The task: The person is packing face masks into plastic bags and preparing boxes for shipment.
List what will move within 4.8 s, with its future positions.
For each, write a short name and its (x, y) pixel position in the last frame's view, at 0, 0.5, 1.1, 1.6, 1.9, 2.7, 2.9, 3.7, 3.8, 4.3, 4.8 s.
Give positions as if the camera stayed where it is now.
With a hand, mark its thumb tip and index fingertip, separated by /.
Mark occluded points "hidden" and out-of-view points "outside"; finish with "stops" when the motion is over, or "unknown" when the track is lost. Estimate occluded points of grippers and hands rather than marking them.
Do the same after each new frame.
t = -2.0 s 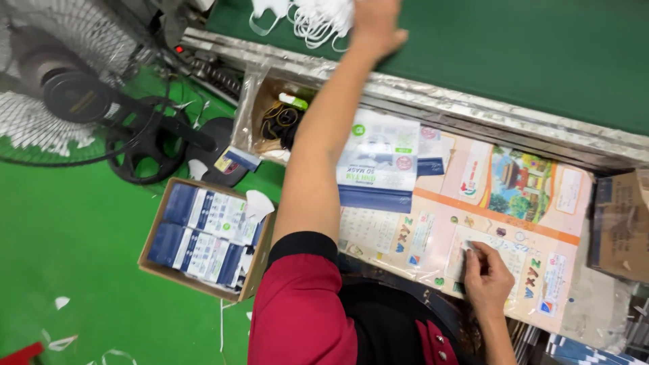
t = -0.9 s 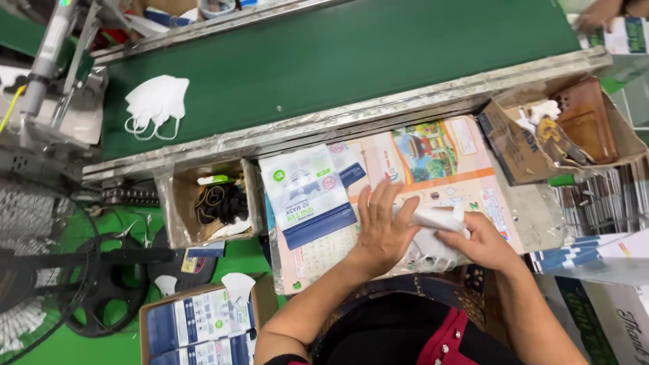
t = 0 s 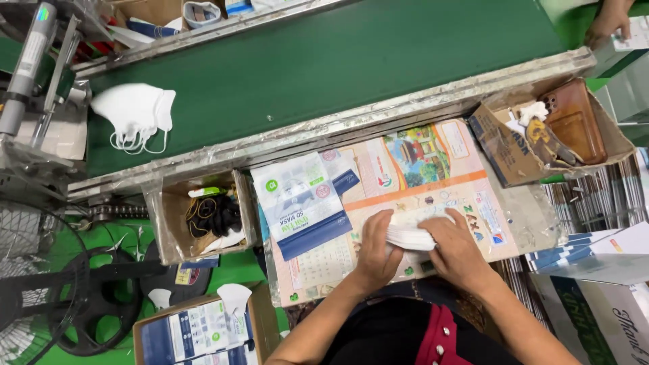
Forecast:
stack of white face masks: (411, 236) (418, 254) (423, 223) (399, 242) (425, 262) (397, 221) (388, 217) hidden hidden hidden hidden
white and blue mask bag: (302, 204) (302, 204) (298, 195) (369, 197) (379, 203) (381, 216) (379, 212) (396, 222) (399, 229) (410, 244) (457, 207)
left hand: (406, 243)/(394, 213) (390, 251)/(388, 246) (308, 239)/(310, 218) (385, 228)/(377, 225) (411, 236)/(409, 240) (397, 243)/(389, 225) (398, 241)/(394, 225) (369, 239)/(368, 229) (376, 239)/(371, 236) (399, 251)/(394, 249) (406, 247)/(386, 216)
right hand: (422, 245)/(417, 222) (427, 259)/(402, 226) (439, 214)/(434, 199) (402, 224)/(395, 216) (417, 233)/(416, 215) (416, 234)/(410, 210) (412, 237)/(408, 220) (442, 230)/(461, 208) (441, 229)/(453, 198) (443, 234)/(443, 229) (481, 176)/(489, 156)

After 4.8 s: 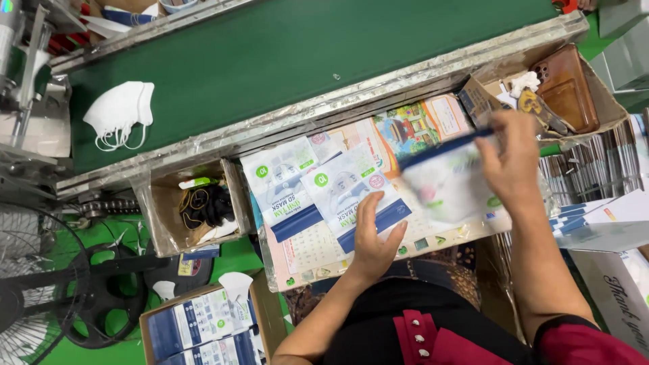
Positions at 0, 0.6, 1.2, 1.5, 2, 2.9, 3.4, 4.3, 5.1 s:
white and blue mask bag: (453, 180) (459, 163) stops
white and blue mask bag: (355, 195) (369, 192) (369, 192) (369, 191) (296, 182) (289, 183) stops
stack of white face masks: (120, 108) (120, 108) (120, 108) (120, 108) (120, 108) (120, 108) (220, 131) (407, 172) (397, 212)
left hand: (402, 224)/(380, 194) (401, 230)/(398, 223) (395, 221)/(387, 199) (394, 214)/(387, 193) (334, 198)/(312, 180) (346, 184)/(330, 164) unknown
right hand: (476, 146)/(484, 126) (385, 201)/(381, 193) (388, 198)/(388, 179) (395, 189)/(399, 167) (401, 185)/(404, 168) (400, 185)/(398, 168) (393, 187)/(390, 170) (398, 198)/(397, 172) (411, 223)/(414, 197)

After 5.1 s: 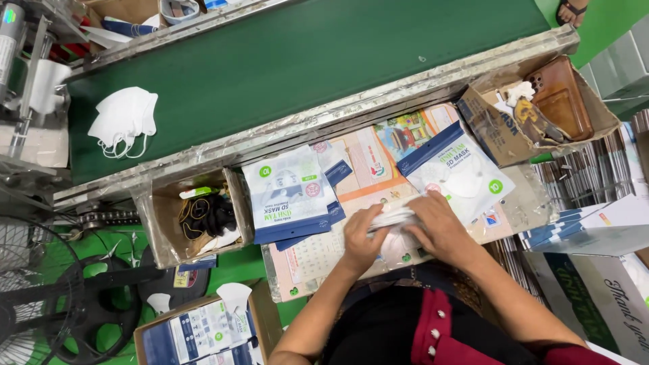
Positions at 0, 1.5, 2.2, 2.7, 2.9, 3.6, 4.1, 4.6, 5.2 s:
white and blue mask bag: (287, 193) (286, 202) (366, 165) (399, 160) (401, 150) (391, 187) (393, 195) (390, 205) (395, 227)
stack of white face masks: (393, 218) (424, 194) (406, 201) (414, 186) (430, 178) (401, 199) hidden hidden hidden
left hand: (392, 228)/(383, 204) (301, 230)/(301, 227) (380, 186)/(377, 191) (405, 188)/(396, 198) (420, 195)/(407, 193) (405, 223)/(397, 205) (409, 229)/(412, 217) (377, 234)/(370, 228) (377, 240)/(375, 243)
right hand: (407, 229)/(410, 203) (458, 178)/(456, 179) (421, 187)/(416, 175) (441, 179)/(444, 167) (446, 172)/(463, 156) (420, 214)/(411, 202) (411, 228)/(400, 206) (425, 226)/(432, 208) (449, 217)/(441, 215)

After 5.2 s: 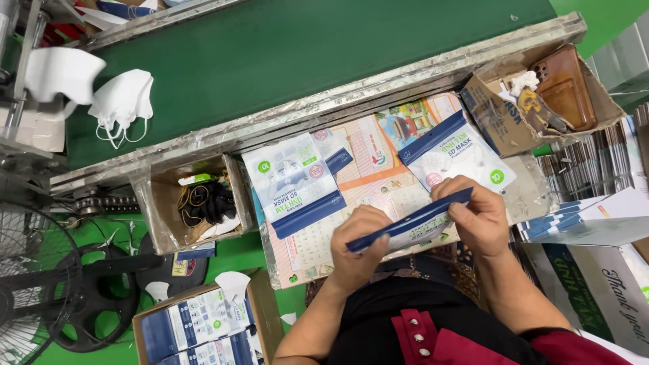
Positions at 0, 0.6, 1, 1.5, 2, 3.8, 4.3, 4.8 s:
white and blue mask bag: (411, 223) (455, 157) (442, 164) stops
stack of white face masks: (122, 98) (122, 98) (122, 98) (122, 98) hidden hidden (348, 180) (385, 215)
left hand: (382, 231)/(380, 234) (428, 358)/(461, 295) outside/(469, 349) (427, 348)/(502, 323) outside/(502, 327) unknown
right hand: (456, 208)/(448, 206) (482, 154)/(505, 118) (371, 220)/(367, 199) (371, 219)/(367, 203) (367, 223)/(362, 208) (373, 199)/(366, 181) (386, 183)/(380, 163) (403, 210)/(399, 179)

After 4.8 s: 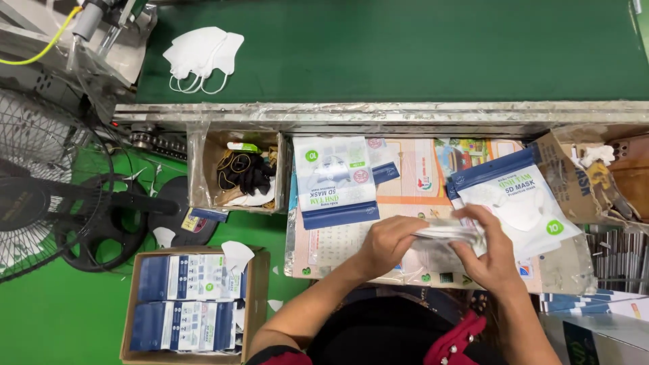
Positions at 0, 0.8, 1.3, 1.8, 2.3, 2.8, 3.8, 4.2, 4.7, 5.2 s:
white and blue mask bag: (336, 180) (336, 180) (345, 194) (374, 188) (430, 217) (449, 216) (471, 215) (422, 255) (425, 265) (433, 280)
stack of white face masks: (444, 233) (417, 257) (442, 241) (410, 246) (462, 266) (480, 266) (482, 218) hidden hidden hidden
left hand: (417, 238)/(424, 224) (420, 254)/(419, 245) (338, 242)/(342, 222) (380, 233)/(378, 231) (425, 259)/(426, 250) (437, 271)/(441, 257) (452, 253)/(452, 233) (421, 288)/(406, 258) (384, 260)/(382, 252) (406, 274)/(406, 272)
right hand: (450, 239)/(458, 208) (441, 258)/(433, 226) (456, 237)/(454, 222) (418, 236)/(413, 224) (450, 243)/(454, 229) (461, 249)/(473, 232) (452, 271)/(450, 234) (428, 269)/(416, 251) (462, 266)/(464, 263) (461, 283)/(462, 281)

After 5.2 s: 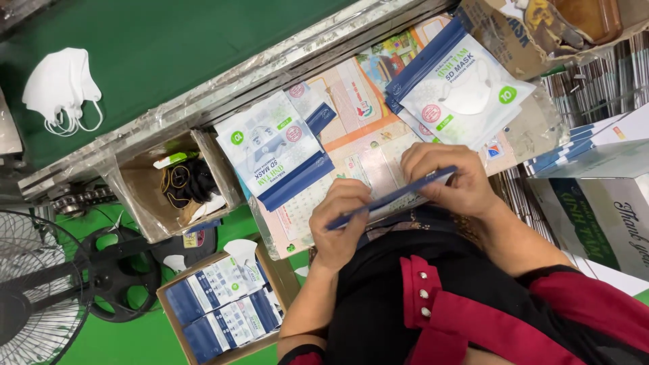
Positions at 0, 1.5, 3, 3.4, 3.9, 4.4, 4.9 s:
white and blue mask bag: (390, 200) (458, 89) stops
stack of white face masks: (61, 83) (61, 83) (61, 83) (96, 55) (274, 65) (400, 180) (386, 176)
left hand: (363, 208)/(360, 207) (396, 170)/(393, 172) (321, 120)/(305, 108) (139, 51)/(89, 27) (269, 102)/(260, 75) (386, 183)/(384, 153) (388, 187)/(365, 158)
right hand: (415, 191)/(418, 186) (369, 128)/(362, 120) (373, 113)/(367, 111) (377, 114)/(370, 111) (372, 126)/(361, 109) (403, 175)/(398, 158) (402, 182)/(392, 160)

